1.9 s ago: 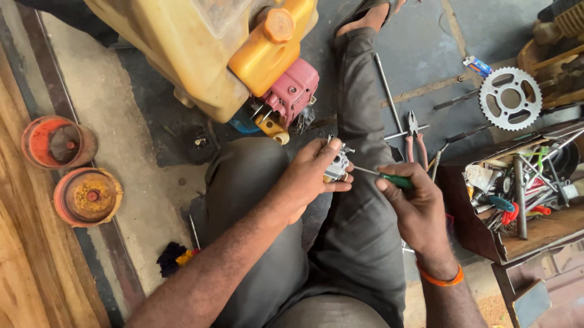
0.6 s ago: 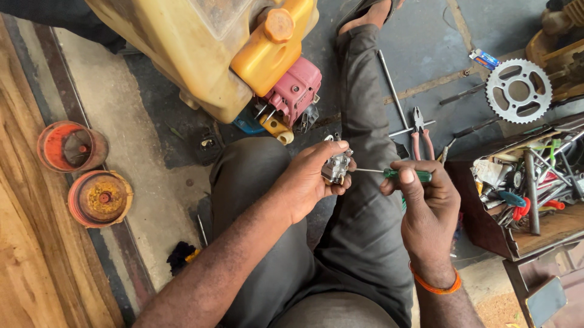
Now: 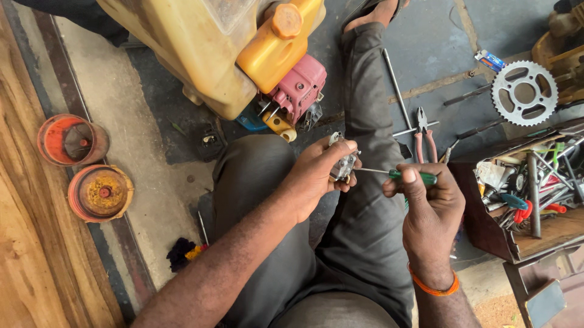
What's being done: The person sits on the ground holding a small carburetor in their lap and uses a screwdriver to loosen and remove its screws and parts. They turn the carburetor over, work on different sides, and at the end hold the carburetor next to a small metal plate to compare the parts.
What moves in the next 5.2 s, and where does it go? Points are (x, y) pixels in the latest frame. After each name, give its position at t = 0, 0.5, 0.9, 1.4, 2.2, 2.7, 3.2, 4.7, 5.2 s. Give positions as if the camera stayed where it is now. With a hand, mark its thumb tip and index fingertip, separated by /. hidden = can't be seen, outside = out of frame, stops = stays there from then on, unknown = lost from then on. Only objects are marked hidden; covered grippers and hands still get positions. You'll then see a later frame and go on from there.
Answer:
small metal carburetor: (343, 164) (329, 161) (330, 161) (330, 161) (329, 159) (338, 165) (349, 169) (341, 167) (344, 169)
green-handled screwdriver: (393, 174) (380, 179) (379, 178) (377, 178) (362, 179) (371, 181) (379, 187) (373, 184) (378, 185)
left hand: (348, 143)/(351, 152) (339, 140)/(338, 149) (339, 140)/(339, 150) (339, 141)/(338, 152) (338, 140)/(338, 149) (347, 148)/(345, 157) (359, 151)/(357, 159) (351, 147)/(350, 156) (354, 151)/(352, 161)
right hand: (406, 170)/(402, 170) (375, 184)/(380, 183) (372, 185)/(382, 172) (370, 185)/(379, 171) (340, 170)/(342, 173) (348, 175)/(350, 175) (357, 179)/(359, 180) (349, 184)/(356, 172) (357, 184)/(363, 177)

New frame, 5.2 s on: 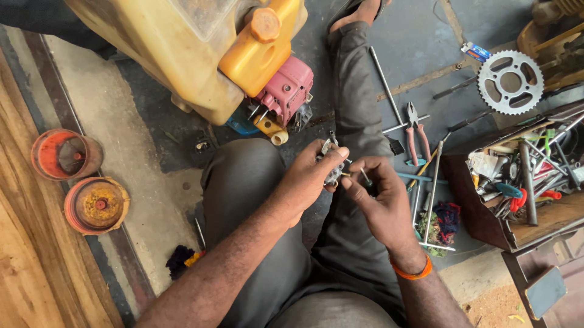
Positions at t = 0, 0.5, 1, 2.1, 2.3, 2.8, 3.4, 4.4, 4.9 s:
small metal carburetor: (334, 168) (323, 164) (313, 167) (344, 203) (340, 202) (340, 204) (336, 202) (323, 175) (326, 175)
green-handled screwdriver: (369, 182) (372, 183) (376, 183) (432, 222) (430, 218) (426, 224) (419, 227) (409, 196) (408, 198)
small brass needle screw: (346, 175) (343, 175) (346, 180) (382, 212) (378, 207) (376, 208) (370, 206) (371, 181) (372, 183)
left hand: (342, 150)/(341, 160) (325, 138)/(330, 150) (317, 136)/(326, 159) (366, 206)/(372, 203) (359, 202)/(369, 201) (359, 204)/(367, 203) (356, 203)/(362, 203) (321, 150)/(338, 166) (324, 150)/(340, 166)
right hand: (347, 182)/(354, 175) (351, 182)/(352, 175) (359, 182)/(352, 177) (386, 226)/(399, 214) (384, 222)/(396, 213) (383, 225)/(396, 216) (383, 220)/(390, 206) (383, 191)/(383, 181) (381, 195)/(382, 183)

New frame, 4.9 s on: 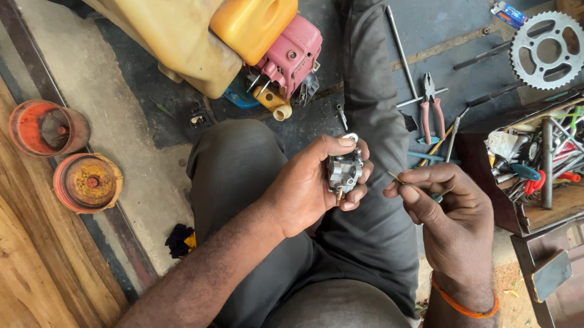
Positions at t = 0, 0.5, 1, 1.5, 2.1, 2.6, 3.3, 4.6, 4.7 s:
green-handled screwdriver: (438, 197) (414, 204) (401, 198) (397, 206) (391, 210) (396, 210) (390, 208) (374, 202) (376, 195)
small brass needle screw: (395, 178) (368, 187) (361, 183) (362, 184) (357, 189) (364, 189) (360, 188) (351, 190) (349, 191)
left hand: (343, 140)/(360, 159) (343, 138)/(359, 154) (345, 141)/(360, 154) (344, 139)/(360, 151) (346, 142)/(359, 153) (347, 140)/(361, 153) (352, 142)/(364, 153) (360, 156)/(360, 158) (358, 150)/(359, 155)
right hand: (405, 192)/(407, 178) (380, 201)/(382, 185) (370, 198)/(373, 183) (367, 203)/(378, 193) (360, 208)/(373, 200) (369, 205)/(381, 196) (363, 206)/(373, 196) (352, 199)/(364, 194) (354, 198)/(366, 190)

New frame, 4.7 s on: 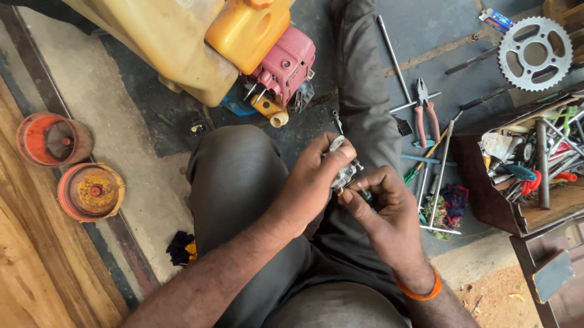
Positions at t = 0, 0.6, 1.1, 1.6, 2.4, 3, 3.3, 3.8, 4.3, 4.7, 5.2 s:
small metal carburetor: (343, 169) (338, 169) (335, 170) (334, 167) (328, 165) (331, 168) (334, 171) (342, 170) (340, 168) (342, 170) (341, 175)
green-handled screwdriver: (366, 194) (380, 187) (382, 185) (383, 182) (388, 185) (387, 191) (386, 190) (389, 188) (382, 190) (378, 187) (368, 192)
small brass needle screw: (340, 190) (352, 180) (352, 181) (351, 180) (354, 180) (348, 183) (349, 185) (354, 180) hidden hidden hidden
left hand: (347, 150)/(348, 156) (335, 143)/(346, 150) (331, 144)/(344, 154) (329, 141)/(343, 152) (327, 139)/(336, 148) (328, 142)/(340, 152) (335, 145)/(342, 154) (347, 147)/(349, 156) (345, 148)/(349, 152) (345, 152)/(348, 156) (346, 154)/(349, 158)
right hand: (345, 197)/(356, 189) (352, 189)/(361, 180) (356, 191)/(362, 184) (357, 190)/(361, 180) (368, 186)/(365, 175) (360, 196)/(358, 181) (359, 193)/(355, 180) (359, 190)/(364, 180) (353, 186)/(363, 177) (358, 181)/(362, 178) (351, 190)/(359, 185)

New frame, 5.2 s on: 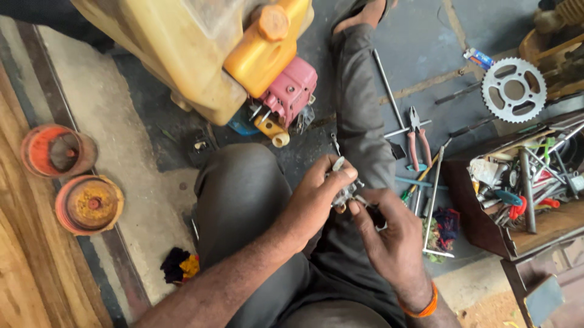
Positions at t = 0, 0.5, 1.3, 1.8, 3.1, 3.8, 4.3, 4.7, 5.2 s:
small metal carburetor: (344, 190) (346, 191) (330, 252) (302, 320) (368, 193) (319, 173) (318, 175) stops
green-handled screwdriver: (370, 207) (379, 214) (360, 293) outside (391, 209) (375, 198) (380, 189) (373, 188) (372, 191)
left hand: (349, 171)/(352, 175) (352, 173)/(352, 179) (333, 237)/(339, 237) (301, 302)/(330, 270) (368, 161)/(369, 173) (318, 151)/(328, 154) (320, 150)/(328, 152) (326, 157)/(330, 154) (326, 158)/(330, 156)
right hand: (353, 205)/(361, 200) (354, 211)/(364, 202) (339, 291)/(349, 277) outside/(332, 310) (376, 207)/(378, 204) (372, 207)/(376, 190) (380, 198)/(384, 181) (373, 200)/(376, 180) (373, 203)/(374, 184)

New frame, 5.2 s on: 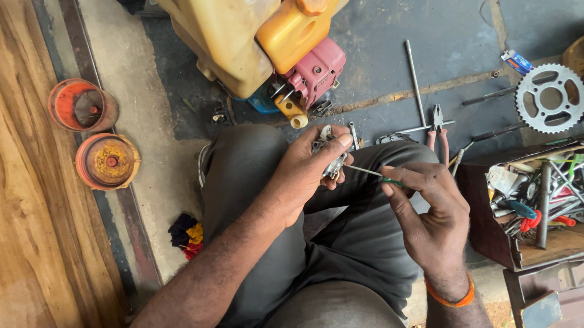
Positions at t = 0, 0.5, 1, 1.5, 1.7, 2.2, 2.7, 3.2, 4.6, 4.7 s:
small metal carburetor: (333, 159) (332, 158) (332, 158) (331, 158) (333, 159) (332, 156) (331, 155) (333, 154) (387, 125) (402, 114)
green-handled screwdriver: (385, 177) (384, 174) (384, 173) (383, 173) (384, 174) (384, 182) (384, 181) (384, 181) (467, 167) (482, 160)
left hand: (344, 139)/(348, 139) (341, 139)/(345, 140) (340, 138)/(344, 138) (340, 138)/(344, 139) (342, 139)/(346, 140) (343, 140)/(346, 136) (343, 140)/(345, 135) (343, 141)/(344, 135) (417, 119)/(403, 108) (438, 110)/(421, 98)
right hand: (384, 188)/(388, 169) (383, 186)/(388, 169) (384, 184)/(388, 169) (381, 184)/(385, 168) (384, 184)/(390, 166) (380, 184)/(390, 180) (379, 184)/(389, 180) (381, 182)/(390, 181) (453, 179)/(473, 157) (469, 173)/(483, 157)

